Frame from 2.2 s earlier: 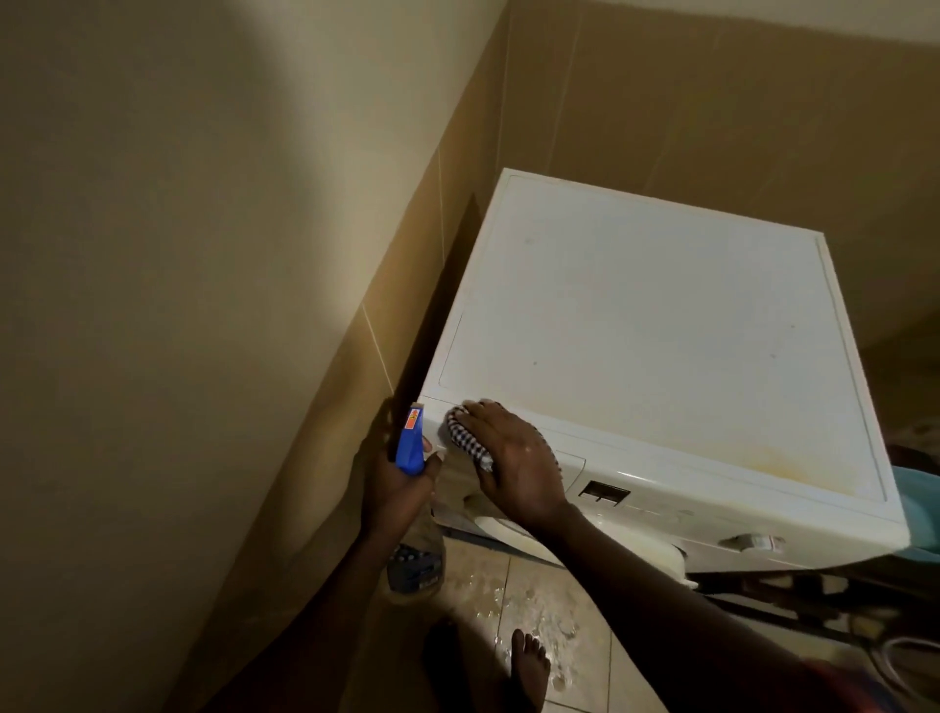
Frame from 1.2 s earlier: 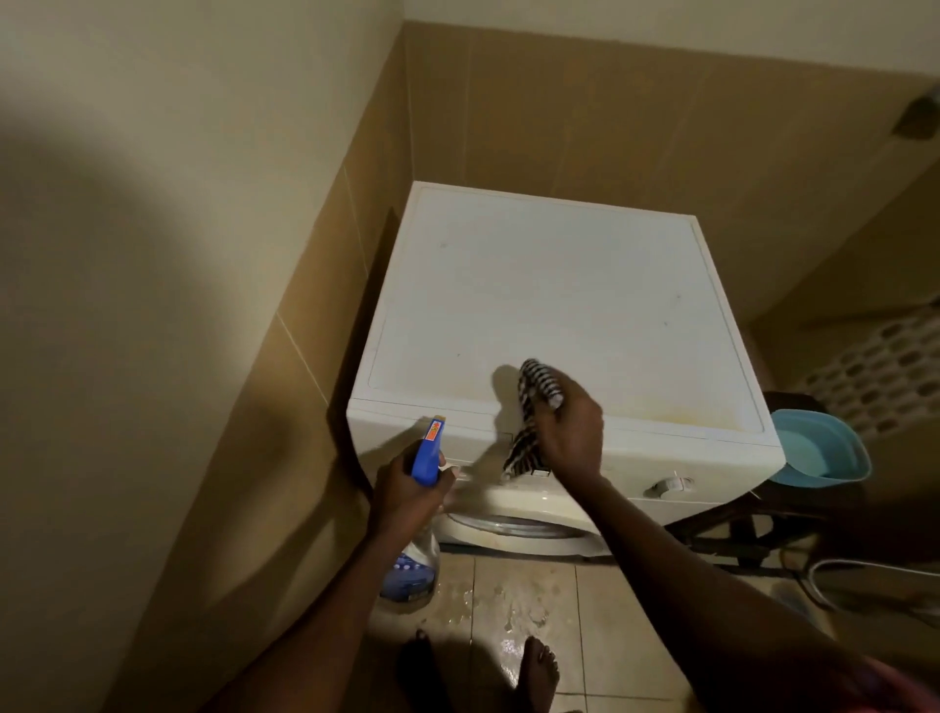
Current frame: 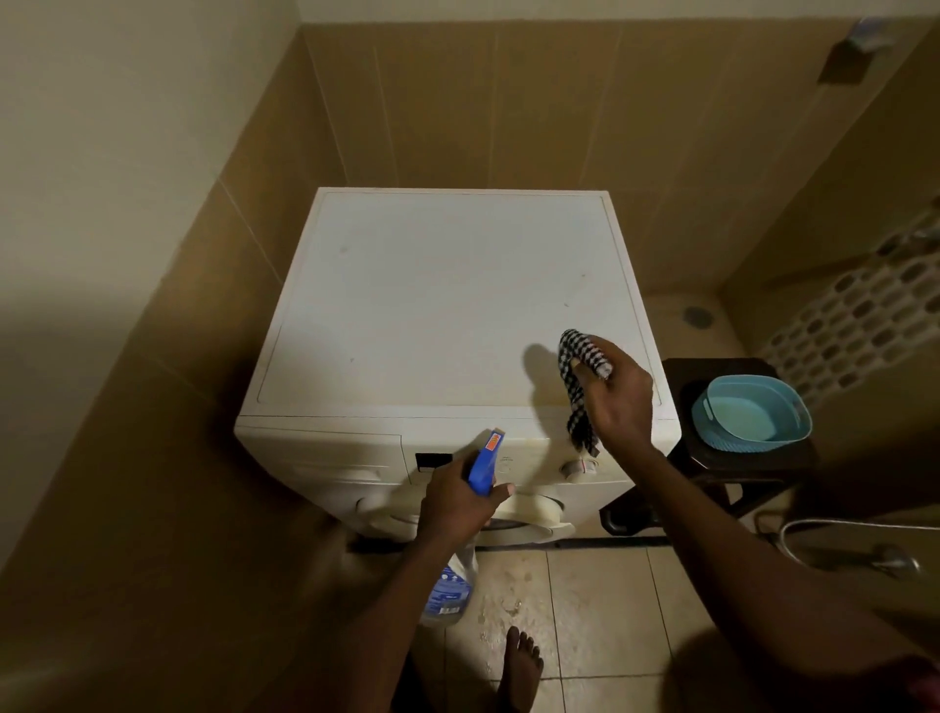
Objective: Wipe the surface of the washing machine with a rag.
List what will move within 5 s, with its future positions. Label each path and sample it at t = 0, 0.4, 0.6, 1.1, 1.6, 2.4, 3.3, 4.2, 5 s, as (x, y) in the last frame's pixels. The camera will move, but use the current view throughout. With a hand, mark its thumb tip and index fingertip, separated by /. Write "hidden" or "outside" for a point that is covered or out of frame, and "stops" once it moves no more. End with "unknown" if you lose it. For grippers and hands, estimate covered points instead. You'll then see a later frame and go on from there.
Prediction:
clear spray bottle with blue trigger head: (457, 563) (401, 571) (367, 571) (350, 564) (344, 566) (375, 567) (494, 562) (576, 547) (490, 546)
black and white checkered rag: (579, 382) (491, 412) (476, 420) (438, 417) (403, 442) (480, 437) (693, 392) (735, 442) (632, 418)
left hand: (519, 487)/(495, 475) (440, 493)/(422, 488) (409, 491)/(390, 486) (390, 481)/(373, 476) (393, 488)/(372, 481) (426, 491)/(408, 485) (559, 497)/(538, 477) (655, 489)/(630, 474) (546, 488)/(528, 473)
right hand: (581, 363)/(585, 336) (490, 421)/(488, 393) (478, 431)/(479, 399) (440, 435)/(441, 403) (403, 463)/(402, 425) (483, 466)/(485, 424) (715, 370)/(719, 354) (751, 422)/(753, 404) (628, 436)/(641, 405)

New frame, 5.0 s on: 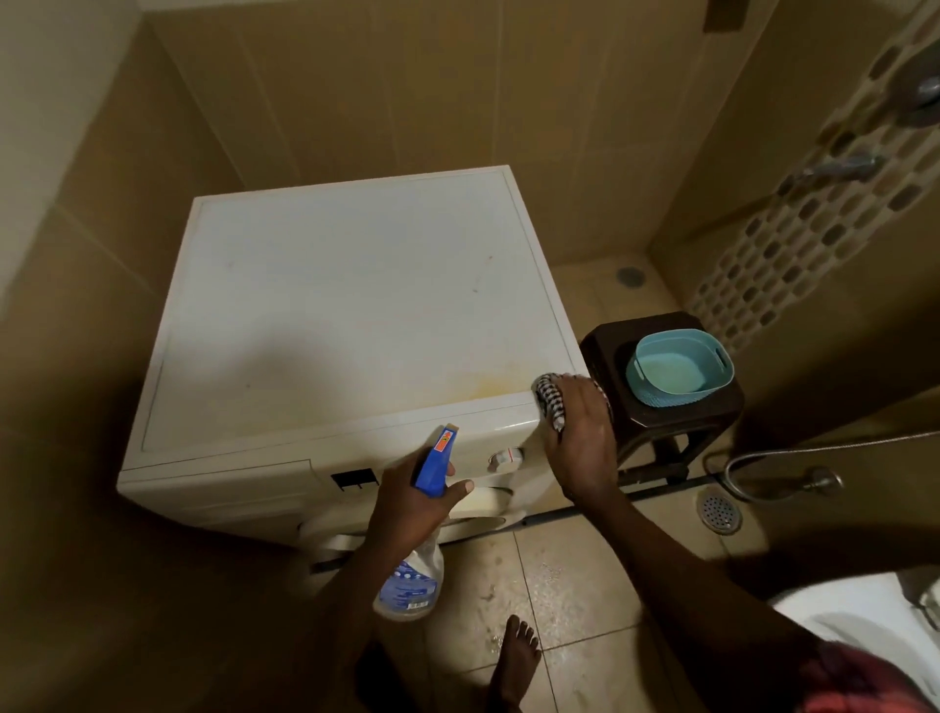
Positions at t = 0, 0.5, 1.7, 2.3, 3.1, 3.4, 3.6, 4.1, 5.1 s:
clear spray bottle with blue trigger head: (419, 560) (388, 571) (337, 592) (350, 637) (233, 702) (223, 628) (217, 601) (268, 590) (257, 601)
black and white checkered rag: (551, 400) (494, 407) (504, 442) (573, 418) (449, 451) (356, 424) (358, 412) (368, 399) (278, 491)
left hand: (471, 487)/(451, 476) (444, 492)/(422, 482) (390, 519)/(371, 499) (394, 554)/(373, 539) (261, 589)/(230, 595) (226, 540)/(203, 549) (221, 523)/(204, 540) (287, 533)/(266, 537) (268, 551)/(255, 549)
right hand: (549, 418)/(557, 385) (498, 417)/(498, 391) (509, 433)/(508, 398) (583, 406)/(584, 380) (459, 413)/(471, 388) (353, 400)/(350, 375) (348, 389)/(345, 369) (352, 392)/(353, 370) (304, 495)/(275, 484)

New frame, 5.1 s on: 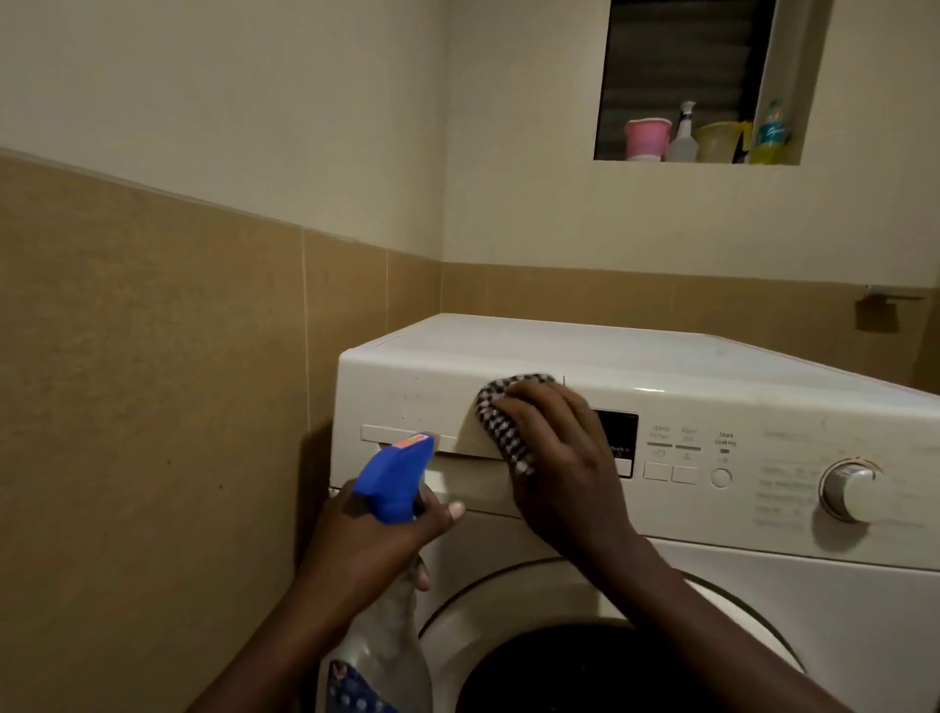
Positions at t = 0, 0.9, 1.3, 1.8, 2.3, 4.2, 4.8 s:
clear spray bottle with blue trigger head: (386, 617) (354, 602) (319, 608) (303, 600) (291, 596) (293, 643) (364, 667)
black and white checkered rag: (501, 420) (505, 425) (443, 440) (395, 434) (363, 409) (393, 532) (572, 530)
left hand: (457, 503)/(430, 508) (420, 482)/(395, 491) (383, 471)/(361, 476) (356, 467)/(335, 469) (336, 463)/(317, 462) (344, 517)/(328, 518) (434, 544)/(405, 543)
right hand: (526, 448)/(508, 398) (522, 435)/(507, 367) (448, 423)/(428, 372) (396, 410)/(380, 362) (357, 372)/(348, 332) (361, 533)/(349, 513) (600, 521)/(598, 460)

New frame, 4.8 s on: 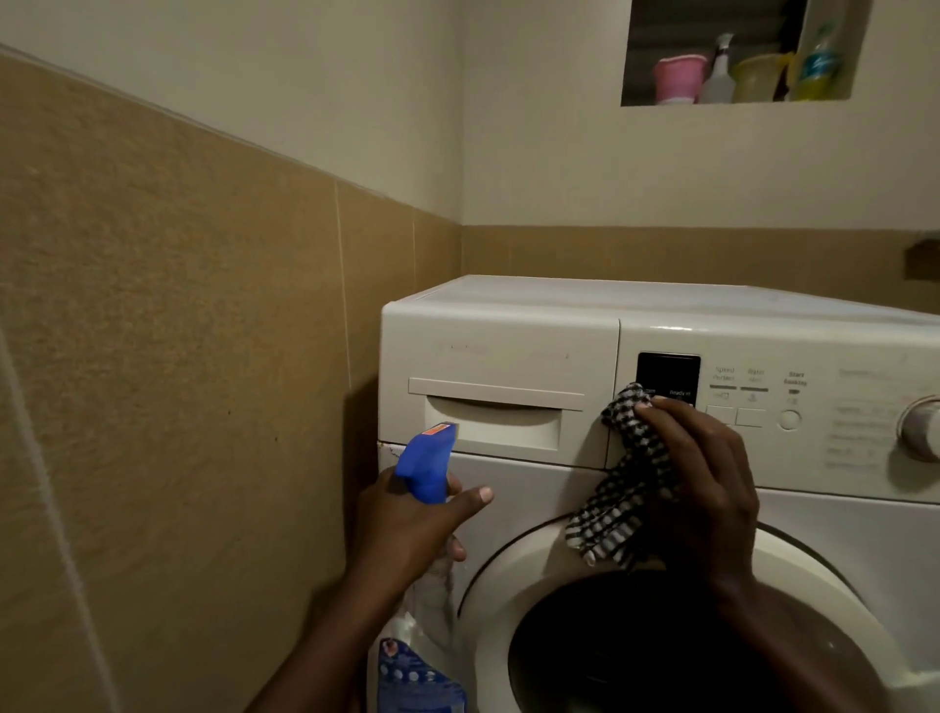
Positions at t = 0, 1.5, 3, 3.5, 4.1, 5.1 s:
clear spray bottle with blue trigger head: (426, 606) (381, 574) (385, 584) (436, 608) (542, 616) (512, 622)
black and white checkered rag: (627, 473) (539, 487) (535, 491) (617, 509) (736, 433) (562, 457)
left hand: (487, 490)/(457, 490) (438, 450)/(414, 455) (427, 479)/(416, 472) (488, 493)/(472, 495) (604, 495)/(582, 500) (554, 496)/(534, 490)
right hand: (656, 464)/(655, 402) (546, 466)/(528, 424) (533, 461)/(510, 439) (627, 497)/(601, 438) (750, 440)/(748, 364) (567, 482)/(551, 443)

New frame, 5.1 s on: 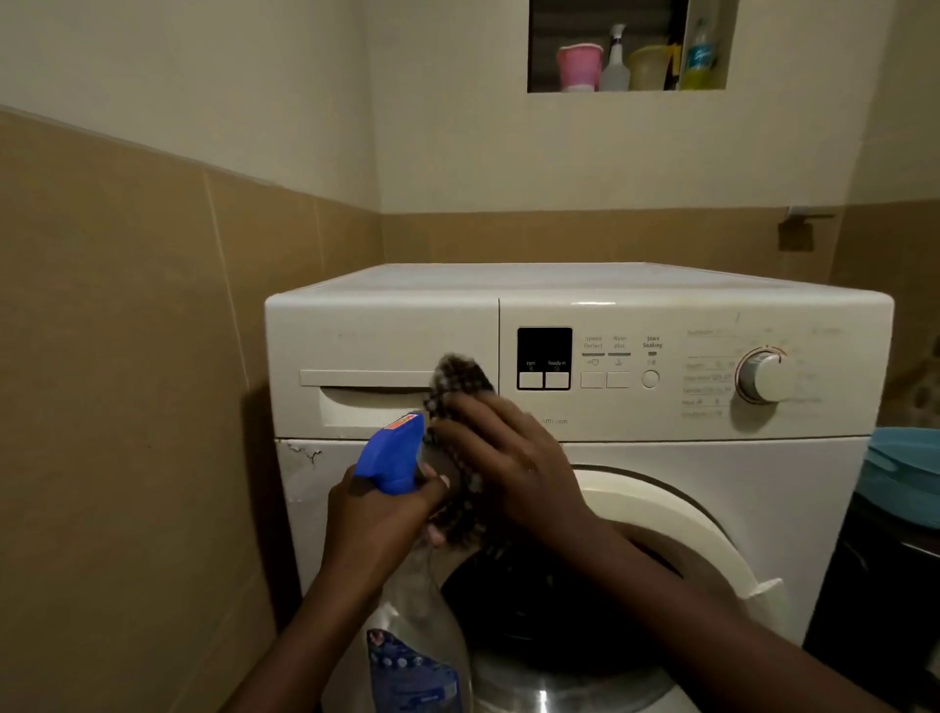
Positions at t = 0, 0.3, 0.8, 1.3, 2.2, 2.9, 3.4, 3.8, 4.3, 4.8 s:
clear spray bottle with blue trigger head: (410, 594) (430, 570) (511, 498) (540, 530) (484, 559) (430, 569) (449, 581) (436, 587) (469, 572) (578, 514)
black and white checkered rag: (457, 434) (552, 445) (689, 428) (686, 447) (605, 340) (514, 379) (545, 389) (561, 466) (582, 482) (699, 500)
left hand: (449, 471)/(429, 467) (462, 455)/(450, 463) (553, 367)/(528, 377) (598, 415)/(571, 422) (533, 435)/(505, 432) (473, 448)/(449, 447) (488, 460)/(465, 459) (481, 467)/(460, 472) (514, 454)/(492, 458) (632, 392)/(607, 391)
right hand: (462, 457)/(446, 421) (549, 462)/(544, 392) (698, 409)/(699, 352) (700, 431)/(701, 373) (612, 348)/(609, 273) (528, 377)/(520, 303) (569, 388)/(554, 311) (566, 483)/(556, 416) (582, 478)/(585, 438) (703, 471)/(710, 427)

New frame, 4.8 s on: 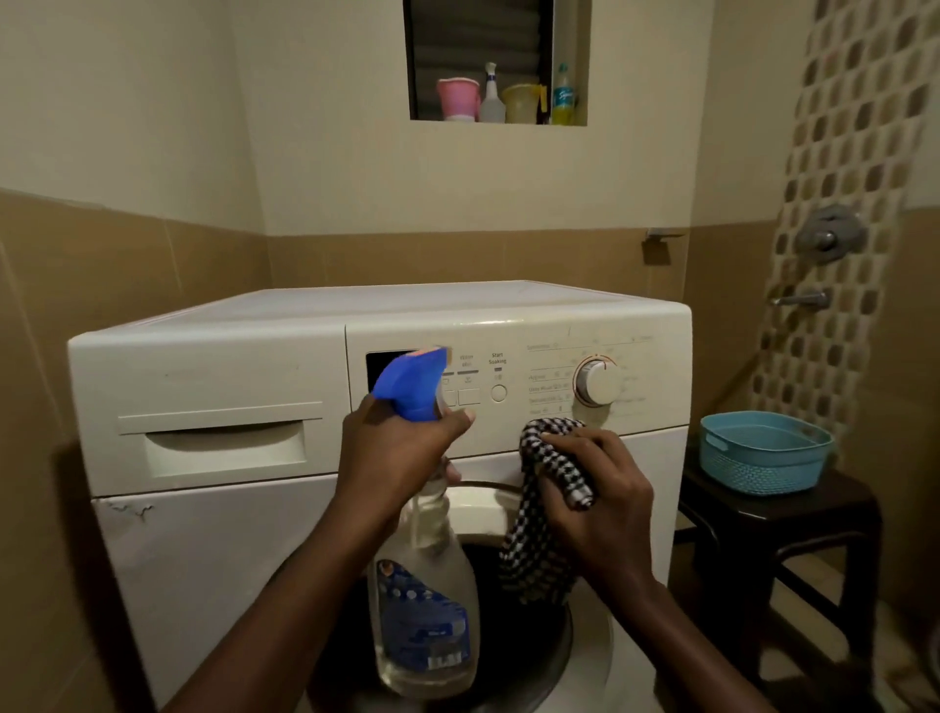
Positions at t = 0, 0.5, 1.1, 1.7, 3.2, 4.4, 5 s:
clear spray bottle with blue trigger head: (421, 535) (462, 574) (406, 616) (389, 622) (463, 560) (475, 601) (461, 616)
black and white checkered rag: (542, 503) (605, 491) (540, 465) (510, 403) (612, 469) (555, 363) (563, 447)
left hand: (470, 409)/(447, 410) (528, 456)/(495, 461) (459, 494)/(432, 496) (436, 505)/(414, 502) (509, 441)/(487, 451) (523, 483)/(496, 489) (507, 492)/(481, 499)
right hand: (546, 475)/(547, 434) (609, 456)/(619, 422) (542, 435)/(548, 393) (508, 397)/(515, 341) (625, 446)/(618, 384) (559, 340)/(554, 284) (553, 481)/(563, 422)

